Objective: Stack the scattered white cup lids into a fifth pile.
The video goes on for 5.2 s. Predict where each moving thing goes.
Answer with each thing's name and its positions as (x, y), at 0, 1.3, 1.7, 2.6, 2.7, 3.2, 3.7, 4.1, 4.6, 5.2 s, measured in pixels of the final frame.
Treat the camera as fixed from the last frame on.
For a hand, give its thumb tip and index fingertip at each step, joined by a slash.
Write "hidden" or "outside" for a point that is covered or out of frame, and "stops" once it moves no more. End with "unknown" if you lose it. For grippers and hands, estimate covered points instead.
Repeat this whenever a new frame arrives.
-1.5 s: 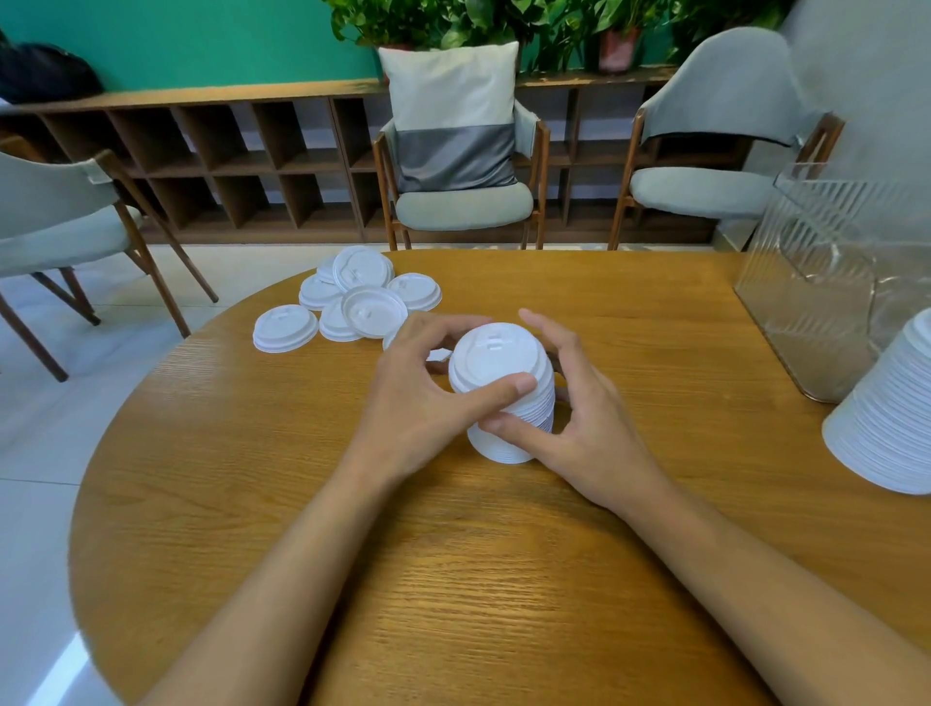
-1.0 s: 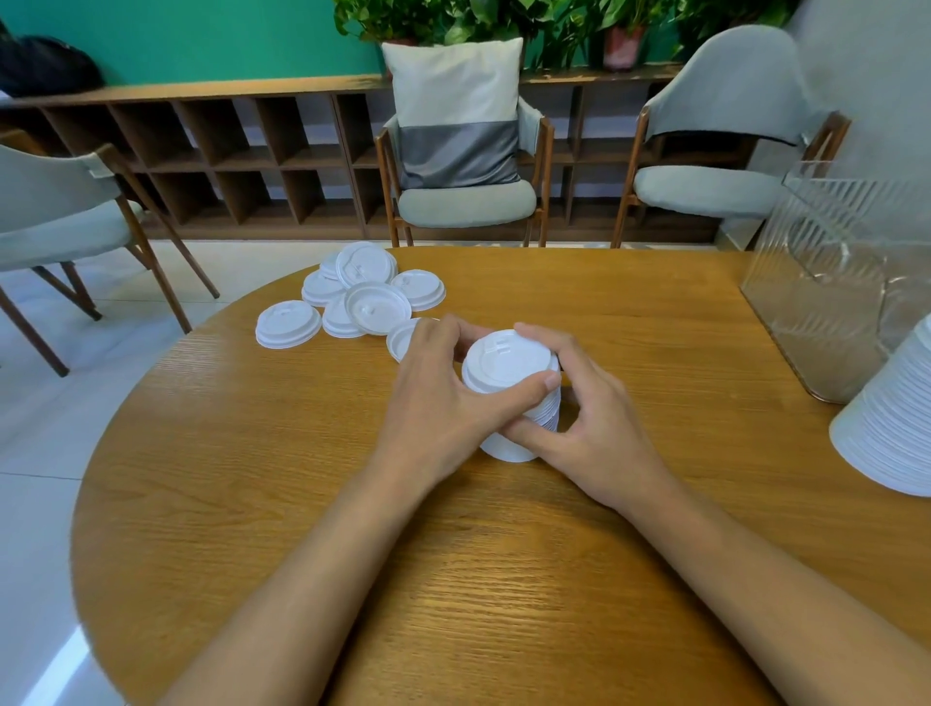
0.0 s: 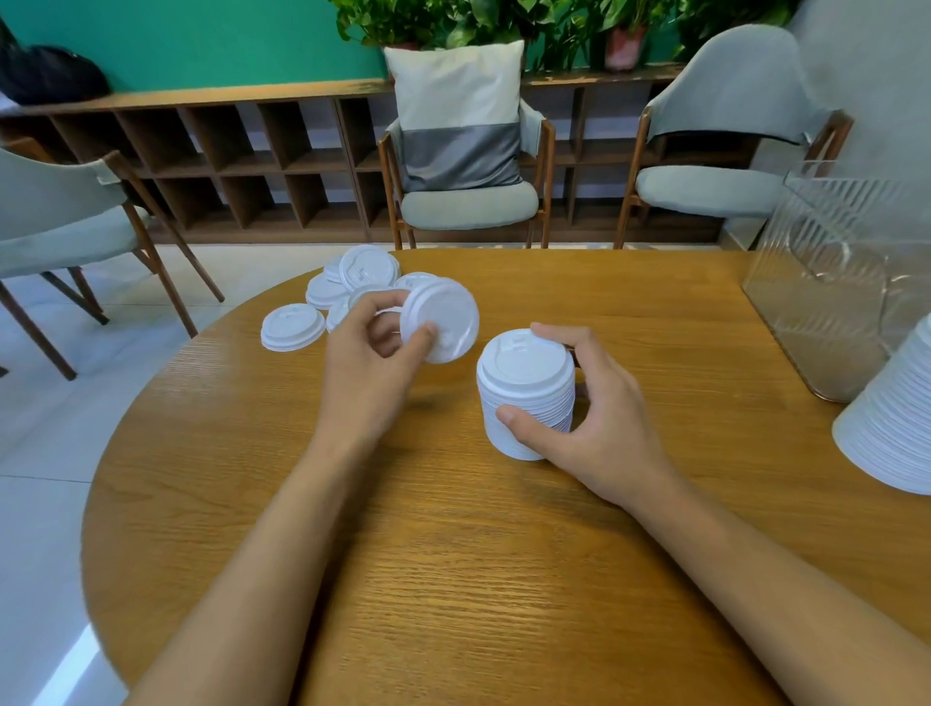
white cup lid: (439, 320) (506, 369) (507, 371) (516, 366) (516, 366) (516, 366) (516, 366) hidden hidden hidden
white cup lid: (372, 301) (372, 301) (372, 301) (386, 311) (384, 312) (427, 329) (475, 358) (487, 387) (505, 366) (513, 368)
left hand: (430, 328)/(420, 305) (515, 388)/(493, 305) (527, 398)/(503, 306) (380, 342)/(391, 323) (373, 344)/(381, 317) (399, 316)/(410, 320) (454, 304)/(464, 315) (525, 348)/(517, 340) (518, 380)/(493, 288) (535, 385)/(505, 298)
right hand: (505, 416)/(530, 337) (491, 433)/(515, 330) (490, 437)/(512, 337) (493, 429)/(517, 330) (491, 430)/(516, 329) (496, 428)/(524, 335) (492, 422)/(531, 305) (502, 424)/(508, 339) (497, 421)/(534, 303) (493, 430)/(512, 334)

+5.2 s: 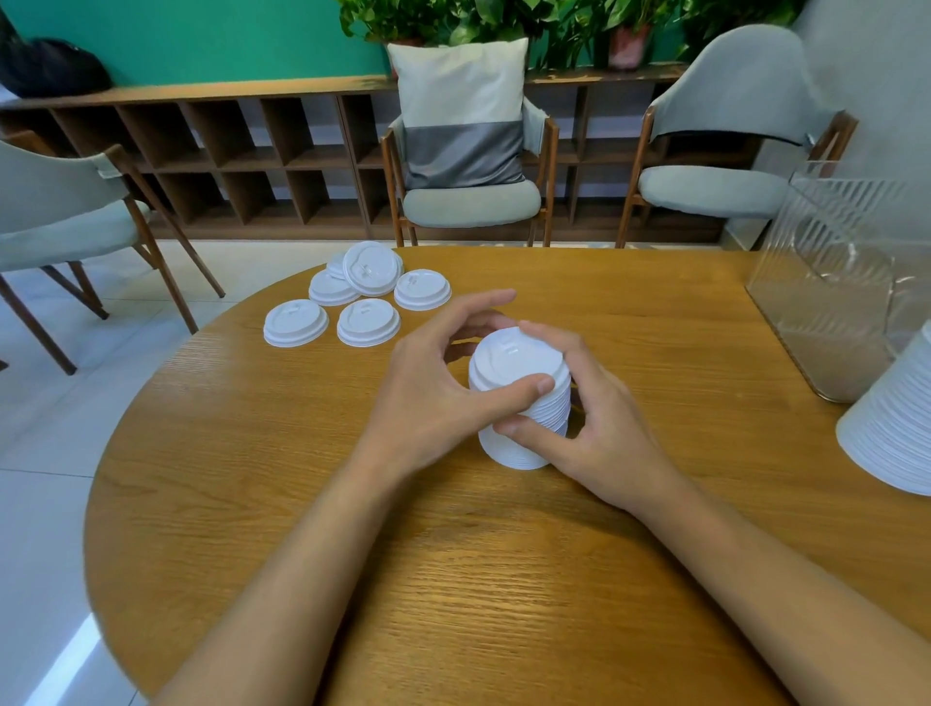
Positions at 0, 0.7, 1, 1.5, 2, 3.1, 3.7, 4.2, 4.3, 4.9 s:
white cup lid: (368, 322) (367, 322) (381, 334) (419, 358) (488, 335) (525, 355) (546, 362) stops
white cup lid: (371, 268) (371, 268) (371, 268) (371, 268) (371, 268) (371, 268) (371, 268) (375, 268) (382, 275) (495, 329)
white cup lid: (295, 323) (295, 323) (295, 323) (295, 323) (295, 323) (295, 323) (295, 323) (313, 328) (316, 338) (418, 402)
white cup lid: (422, 290) (422, 290) (422, 290) (422, 290) (422, 290) (422, 290) (422, 290) (428, 291) (440, 296) (545, 304)
left hand: (541, 383)/(511, 295) (394, 337)/(374, 307) (403, 348)/(387, 335) (436, 372)/(407, 324) (501, 342)/(481, 318) (556, 376)/(529, 326) (381, 264)/(342, 244) (387, 273)/(361, 262) (396, 279)/(368, 275) (508, 336)/(470, 292)
right hand: (498, 428)/(517, 331) (494, 446)/(519, 330) (493, 444)/(518, 331) (498, 422)/(519, 327) (501, 418)/(533, 315) (505, 421)/(530, 326) (497, 421)/(526, 323) (496, 421)/(525, 322) (496, 420)/(525, 321) (565, 439)/(592, 341)

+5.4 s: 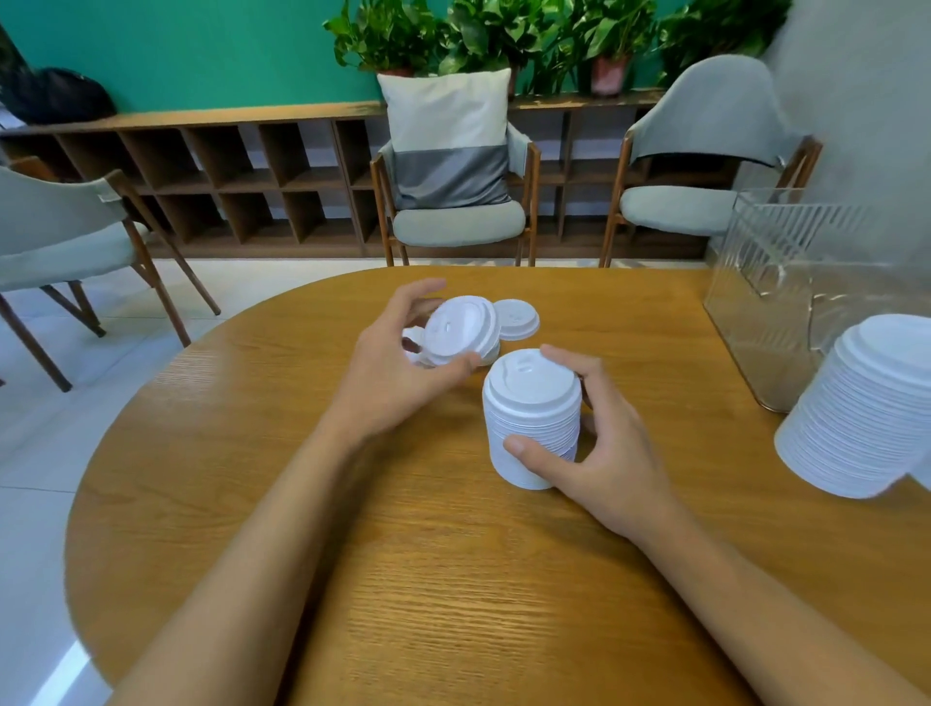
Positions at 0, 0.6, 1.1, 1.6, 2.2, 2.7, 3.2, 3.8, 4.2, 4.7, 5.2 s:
white cup lid: (460, 330) (528, 375) (528, 376) (536, 383) (536, 383) (536, 383) (536, 383) hidden hidden hidden hidden
white cup lid: (372, 406) (368, 397) (368, 397) (368, 397) (368, 397) (370, 397) (492, 375) (524, 375) (526, 380) (541, 376) (541, 376)
white cup lid: (477, 354) (477, 354) (477, 354) (477, 354) (477, 354) (477, 354) (477, 354) (477, 354) (477, 354) (477, 354) (468, 337)
left hand: (477, 358)/(448, 290) (541, 396)/(530, 321) (546, 394)/(522, 329) (500, 374)/(514, 340) (471, 374)/(476, 341) (404, 405)/(361, 360) (514, 387)/(477, 335) (532, 393)/(509, 338) (548, 397)/(524, 343) (463, 353)/(453, 327) (493, 356)/(452, 298)
right hand: (505, 444)/(541, 355) (510, 431)/(537, 350) (513, 437)/(543, 342) (512, 437)/(536, 350) (507, 449)/(534, 358) (509, 449)/(537, 359) (517, 433)/(546, 339) (512, 431)/(553, 327) (516, 434)/(539, 349) (516, 434)/(550, 348) (514, 428)/(554, 348)

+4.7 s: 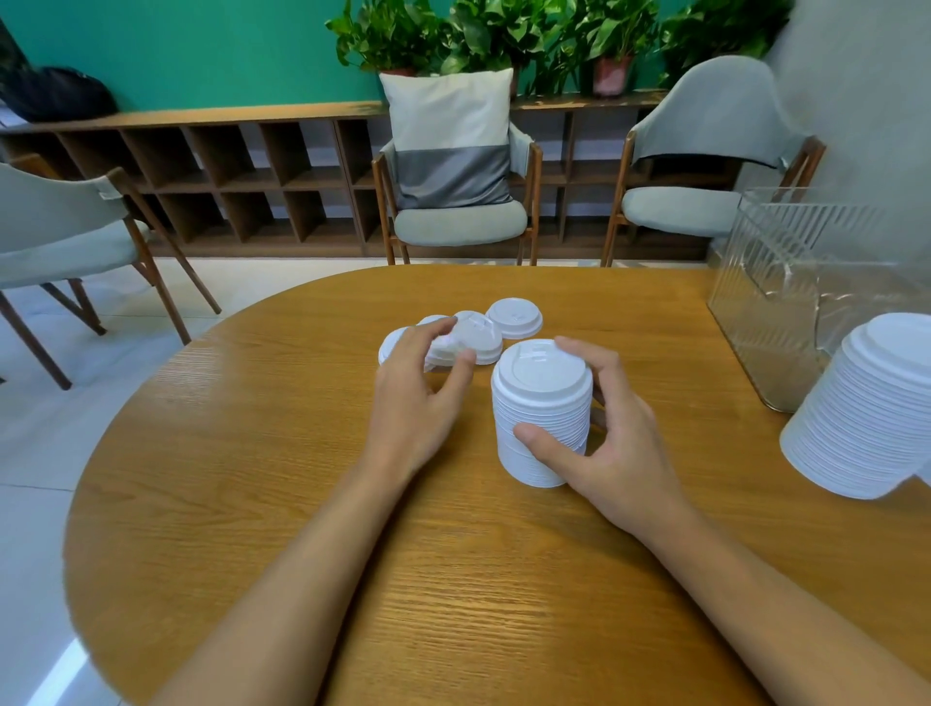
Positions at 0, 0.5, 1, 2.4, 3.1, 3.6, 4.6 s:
white cup lid: (473, 336) (471, 334) (512, 351) (545, 369) (545, 369) hidden hidden
white cup lid: (435, 333) (435, 333) (435, 333) (439, 344) (463, 328) (548, 357) (555, 365)
left hand: (466, 351)/(456, 325) (496, 354)/(455, 296) (525, 362)/(504, 330) (463, 342)/(449, 323) (483, 335)/(460, 298) (582, 376)/(539, 327) (588, 386)/(552, 338)
right hand: (520, 433)/(555, 346) (519, 427)/(559, 346) (516, 425)/(567, 328) (520, 436)/(552, 345) (529, 419)/(555, 344) (533, 417)/(573, 318) (538, 424)/(576, 337)

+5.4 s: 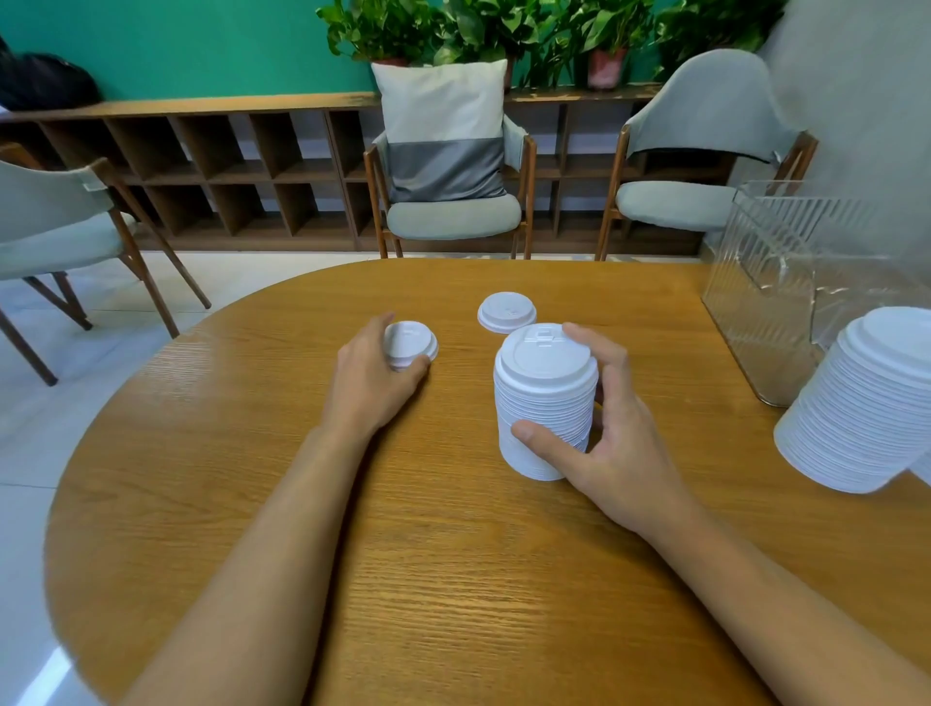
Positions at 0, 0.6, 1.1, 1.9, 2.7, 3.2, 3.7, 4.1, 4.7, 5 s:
white cup lid: (407, 345) (542, 343) (547, 350) (560, 347) (560, 347) hidden hidden hidden hidden hidden
white cup lid: (506, 311) (506, 311) (506, 311) (506, 311) (491, 302) (556, 338) (562, 346) (561, 340) (561, 353) (561, 353)
left hand: (426, 360)/(393, 316) (555, 359)/(525, 309) (560, 368)/(540, 316) (490, 321)/(484, 306) (515, 307)/(493, 283) (563, 336)/(550, 315) (593, 357)/(559, 319) (571, 368)/(552, 299) (574, 373)/(545, 326) (570, 382)/(558, 316)
right hand: (518, 434)/(566, 333) (527, 411)/(588, 308) (532, 410)/(571, 319) (528, 413)/(583, 326) (539, 401)/(586, 322) (542, 396)/(583, 311) (542, 401)/(585, 317) (536, 400)/(592, 306) (542, 401)/(582, 320) (533, 425)/(579, 324)

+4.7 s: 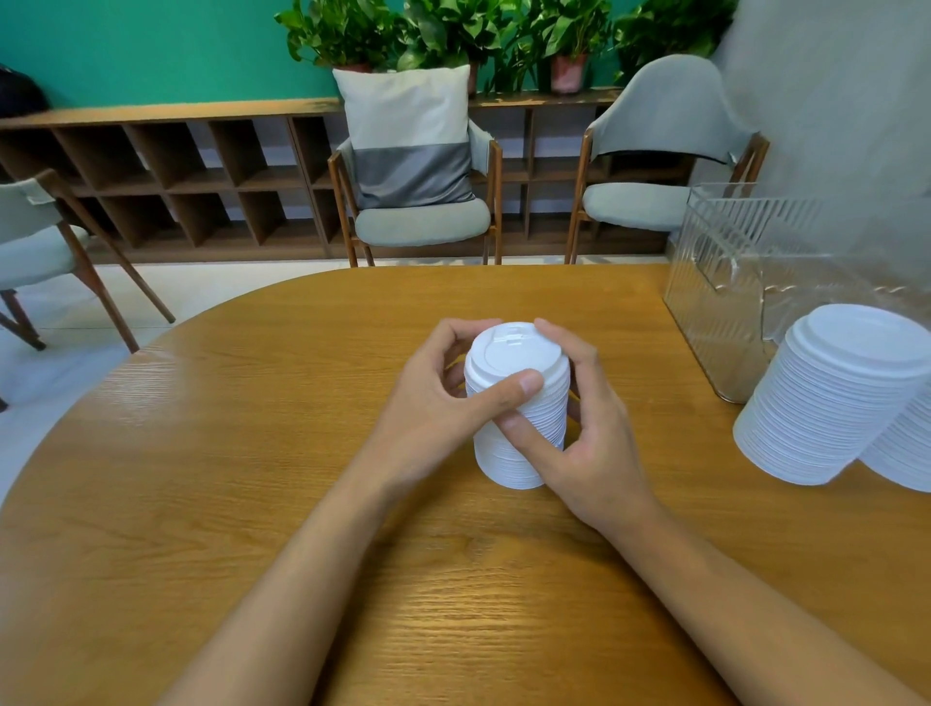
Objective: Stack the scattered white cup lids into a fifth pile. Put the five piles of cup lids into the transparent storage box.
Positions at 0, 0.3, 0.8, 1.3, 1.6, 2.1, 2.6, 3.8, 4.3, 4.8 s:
stack of white cup lids: (516, 408) (516, 408) (516, 408) (516, 408) (516, 408) (519, 416) (594, 319) (802, 159) (746, 198) (722, 239)
white cup lid: (516, 357) (516, 357) (516, 357) (516, 357) (516, 357) (527, 375) (630, 276) (823, 136) (764, 180) (735, 224)
left hand: (532, 382)/(504, 334) (529, 391)/(516, 324) (532, 400)/(515, 331) (492, 361)/(490, 310) (455, 433)/(482, 379) (533, 491)/(514, 417) (590, 403)/(565, 317) (806, 200)/(769, 174) (768, 200)/(758, 174) (705, 168)/(718, 154)
right hand: (502, 411)/(540, 328) (494, 436)/(536, 332) (498, 436)/(537, 341) (525, 418)/(565, 316) (481, 381)/(497, 277) (488, 443)/(491, 340) (576, 366)/(591, 245) (794, 160)/(817, 115) (721, 236)/(749, 187) (699, 261)/(727, 216)

